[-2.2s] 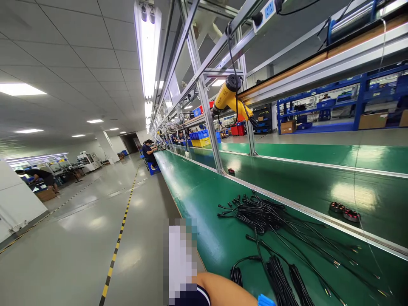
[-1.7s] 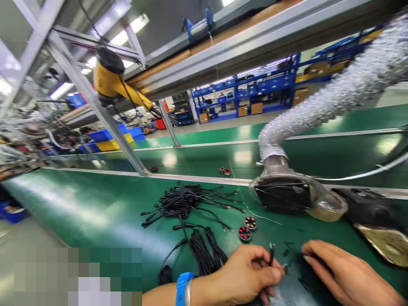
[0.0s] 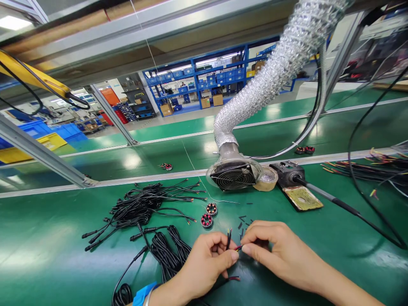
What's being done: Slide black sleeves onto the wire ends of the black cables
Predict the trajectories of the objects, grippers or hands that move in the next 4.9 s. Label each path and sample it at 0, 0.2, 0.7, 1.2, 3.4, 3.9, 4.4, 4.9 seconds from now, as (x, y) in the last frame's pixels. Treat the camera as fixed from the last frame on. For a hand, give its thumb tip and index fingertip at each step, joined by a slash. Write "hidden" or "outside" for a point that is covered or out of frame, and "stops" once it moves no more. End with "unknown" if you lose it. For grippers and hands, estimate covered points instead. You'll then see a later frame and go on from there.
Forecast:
black coiled cable: (164, 253) (164, 253) (165, 252) (165, 255) (164, 261) (164, 254) stops
left hand: (245, 255)/(235, 255) (244, 254)/(234, 257) (246, 256)/(235, 259) (245, 255)/(234, 258) (243, 272)/(229, 257) (242, 255)/(232, 251) (244, 258)/(234, 255) (247, 265)/(234, 256)
right hand: (246, 246)/(246, 255) (250, 244)/(254, 254) (251, 246)/(255, 255) (244, 246)/(248, 255) (256, 241)/(260, 245) (250, 239)/(245, 247) (252, 243)/(245, 246) (250, 256)/(239, 254)

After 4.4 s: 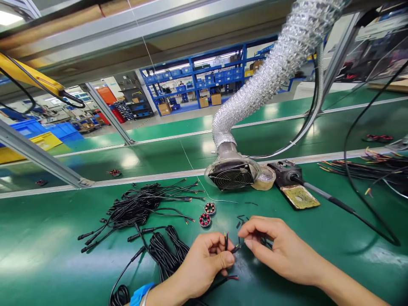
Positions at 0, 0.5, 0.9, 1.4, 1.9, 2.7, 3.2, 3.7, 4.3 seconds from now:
black coiled cable: (162, 253) (163, 254) (159, 260) (128, 247) (128, 245) stops
black coiled cable: (177, 244) (177, 244) (177, 244) (171, 256) (171, 262) (172, 274) hidden hidden (164, 267)
black coiled cable: (119, 296) (119, 296) (119, 296) outside hidden hidden hidden hidden hidden
pair of red motor stators: (379, 139) (379, 139) (379, 139) (379, 139) (379, 139) (379, 139) (197, 159) (232, 216) (222, 219)
left hand: (242, 258)/(232, 255) (245, 265)/(232, 255) (237, 268)/(232, 282) outside (138, 201)/(141, 211) (178, 187)/(179, 185) (200, 164)/(199, 161) (227, 225)/(231, 214) (230, 276)/(231, 279)
right hand: (250, 242)/(243, 246) (248, 256)/(237, 254) (236, 255)/(230, 249) (227, 290)/outside unknown

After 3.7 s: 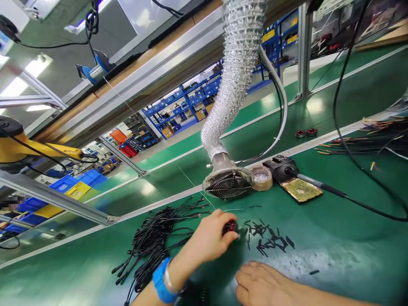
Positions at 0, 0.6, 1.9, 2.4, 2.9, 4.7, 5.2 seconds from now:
black coiled cable: hidden (182, 287) hidden (181, 282) (181, 273) (172, 281) (170, 286)
black coiled cable: hidden hidden hidden (202, 292) (184, 298) (172, 303) (172, 303)
left hand: (231, 235)/(234, 223) (239, 286)/(244, 289) unknown
right hand: (249, 297)/(248, 300) (250, 273)/(249, 276) unknown

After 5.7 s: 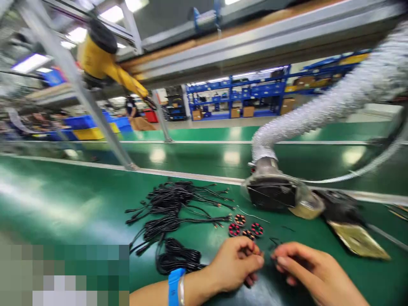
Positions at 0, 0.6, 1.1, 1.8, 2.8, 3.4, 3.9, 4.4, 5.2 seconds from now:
black coiled cable: (182, 252) (190, 246) (190, 247) (190, 246) (183, 253) (184, 250) (184, 251) (188, 248) (193, 246)
left hand: (274, 264)/(259, 261) (278, 267)/(263, 265) (277, 266)/(262, 265) (277, 269)/(264, 268) (277, 289)/(261, 269) (281, 302)/(260, 270) (277, 286)/(261, 268) (275, 267)/(261, 263) (277, 272)/(263, 266)
right hand: (279, 263)/(274, 269) (276, 256)/(272, 255) (276, 258)/(272, 260) (277, 255)/(272, 256) unknown

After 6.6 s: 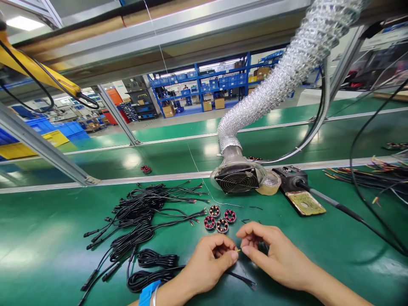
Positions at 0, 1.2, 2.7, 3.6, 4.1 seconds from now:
left hand: (239, 254)/(235, 257) (239, 253)/(231, 252) (241, 258)/(233, 251) (238, 245)/(229, 245) (239, 245)/(229, 246)

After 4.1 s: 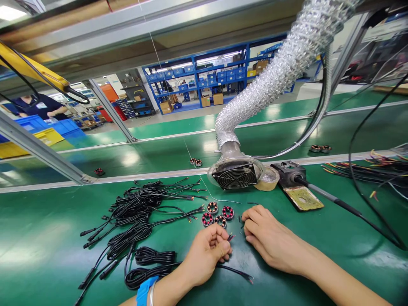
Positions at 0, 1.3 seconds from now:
right hand: (252, 236)/(251, 241) (246, 239)/(239, 234)

